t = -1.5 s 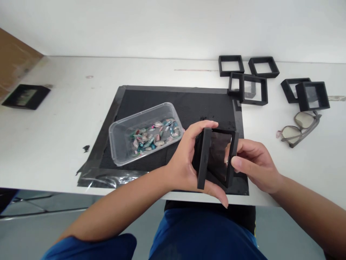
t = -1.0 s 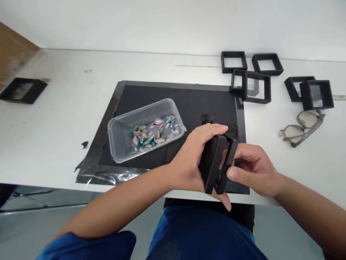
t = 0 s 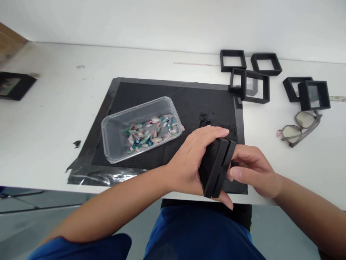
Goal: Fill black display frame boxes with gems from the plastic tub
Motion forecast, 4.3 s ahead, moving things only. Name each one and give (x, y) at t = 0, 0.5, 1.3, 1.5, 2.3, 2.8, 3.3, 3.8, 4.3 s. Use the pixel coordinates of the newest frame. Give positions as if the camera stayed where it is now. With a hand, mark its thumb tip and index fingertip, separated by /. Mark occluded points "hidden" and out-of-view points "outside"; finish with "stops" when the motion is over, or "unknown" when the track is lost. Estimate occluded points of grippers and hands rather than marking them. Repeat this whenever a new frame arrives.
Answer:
black hinged display frame box: (217, 167) (217, 169) (215, 154) (216, 157) (216, 165) (215, 156) (219, 164) (220, 161) (218, 155)
left hand: (221, 219)/(230, 133) (216, 226)/(231, 135) unknown
right hand: (227, 174)/(227, 180) (229, 177)/(227, 181) (242, 159)/(239, 166) (245, 158)/(237, 164) (225, 162)/(220, 155) (222, 158)/(219, 154) (217, 152)/(210, 145) (220, 148)/(212, 139) (222, 142)/(219, 136)

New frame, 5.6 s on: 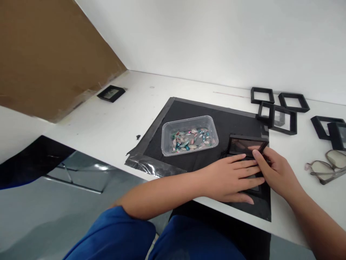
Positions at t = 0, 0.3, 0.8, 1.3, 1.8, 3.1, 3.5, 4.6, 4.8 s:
black hinged display frame box: (246, 157) (244, 162) (238, 163) (238, 163) (237, 163) (236, 163) (234, 163) stops
left hand: (256, 205)/(264, 180) (207, 137)/(210, 131) (201, 140)/(205, 140) (201, 140)/(202, 136) (200, 138)/(199, 139) (186, 141)/(194, 135) (190, 142)/(200, 136) (203, 141)/(201, 139) (200, 140)/(203, 137)
right hand: (253, 151)/(249, 155) (254, 152)/(250, 151) (252, 158)/(250, 157) (252, 159)/(251, 157) (249, 160)/(258, 170) (248, 162)/(258, 170) (247, 163)/(252, 163) (247, 165)/(248, 160) (247, 165)/(249, 161)

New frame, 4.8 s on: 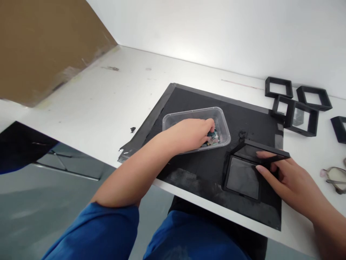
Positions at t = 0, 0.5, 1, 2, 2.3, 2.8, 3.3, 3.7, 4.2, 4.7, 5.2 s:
black hinged display frame box: (247, 170) (247, 170) (247, 171) (266, 159) stops
teal oval gem: hidden hidden hidden hidden (289, 186) (293, 187) (286, 187) (282, 197) (283, 194) (281, 197) (283, 203)
left hand: (205, 137)/(208, 133) (210, 132)/(216, 125) (228, 140)/(233, 141) (280, 194)/(252, 205) (291, 199)/(278, 212) (283, 195)/(285, 198) (295, 210)/(306, 192) (286, 226)/(313, 194) (292, 218)/(305, 177) (292, 223)/(306, 180) (289, 206)/(311, 188)
right hand: (258, 169)/(259, 163) (259, 169)/(259, 163) (259, 170)/(260, 165) (273, 155)/(270, 153) (291, 164)/(285, 169) (285, 187)/(281, 189) (284, 186)/(285, 187) (278, 193)/(283, 187) (283, 207)/(292, 190) (276, 209)/(281, 188) (276, 209)/(275, 192)

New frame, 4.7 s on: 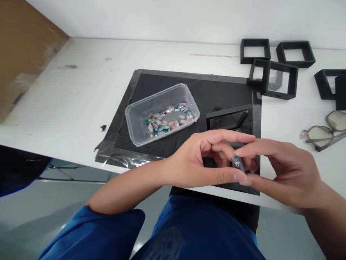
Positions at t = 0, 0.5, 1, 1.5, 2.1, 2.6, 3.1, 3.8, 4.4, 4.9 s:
teal oval gem: (238, 165) (238, 171) (238, 170) (238, 171) (239, 168) (239, 171) stops
left hand: (246, 188)/(263, 142) (240, 173)/(262, 149) (240, 171)/(263, 150) (239, 170)/(261, 150) (239, 166)/(257, 149) (240, 174)/(258, 151) (238, 173)/(259, 154) (241, 174)/(268, 158) (240, 176)/(265, 158) (240, 176)/(263, 157)
right hand: (239, 178)/(233, 155) (237, 178)/(232, 161) (236, 182)/(232, 159) (235, 182)/(231, 161) (236, 178)/(233, 161) (238, 181)/(231, 162) (239, 182)/(231, 165) (237, 179)/(229, 163) (235, 179)/(232, 165) (235, 183)/(234, 164)

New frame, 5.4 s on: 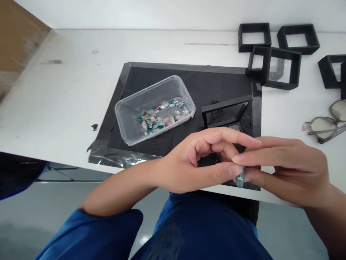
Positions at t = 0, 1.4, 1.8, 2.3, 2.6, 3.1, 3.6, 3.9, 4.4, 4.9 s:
teal oval gem: (240, 177) (247, 169) (247, 168) (245, 171) (243, 173) (242, 173) (238, 167) (239, 167) (243, 164) (236, 147)
left hand: (240, 178)/(272, 151) (244, 178)/(289, 145) (241, 177)/(290, 140) (242, 178)/(282, 151) (244, 178)/(278, 156) (242, 181)/(270, 159) (236, 176)/(268, 155) (237, 171)/(262, 158) (241, 171)/(261, 156) (234, 163)/(241, 158)
right hand: (238, 178)/(231, 171) (246, 169)/(247, 176) (246, 168)/(247, 180) (246, 170)/(250, 179) (246, 169)/(248, 180) (244, 169)/(248, 180) (241, 163)/(242, 174) (242, 165)/(239, 171) (243, 161)/(236, 165) (240, 154)/(228, 143)

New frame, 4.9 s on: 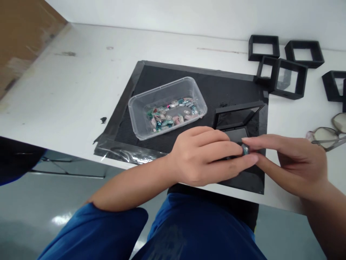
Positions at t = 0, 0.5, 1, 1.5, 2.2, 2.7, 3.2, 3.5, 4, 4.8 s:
clear plastic tub of gems: (168, 108) (168, 108) (168, 108) (168, 108) (168, 108) (168, 108) (168, 108) (168, 108) (177, 104) (170, 101)
teal oval gem: (245, 149) (222, 147) (224, 142) stops
left hand: (244, 164)/(252, 159) (219, 155)/(222, 153) (221, 152)/(225, 147) (224, 153)/(227, 147) (221, 152)/(225, 151) (221, 151)/(223, 148) (199, 138)/(205, 137) (172, 85)/(168, 91) (177, 109)/(183, 98) (168, 101)/(169, 103)
right hand: (248, 156)/(241, 144) (238, 152)/(227, 145) (236, 152)/(229, 145) (235, 152)/(229, 147) (240, 148)/(231, 150) (235, 147)/(225, 147) (238, 146)/(226, 146) (236, 148)/(226, 146) (236, 153)/(227, 148) (236, 152)/(227, 147)

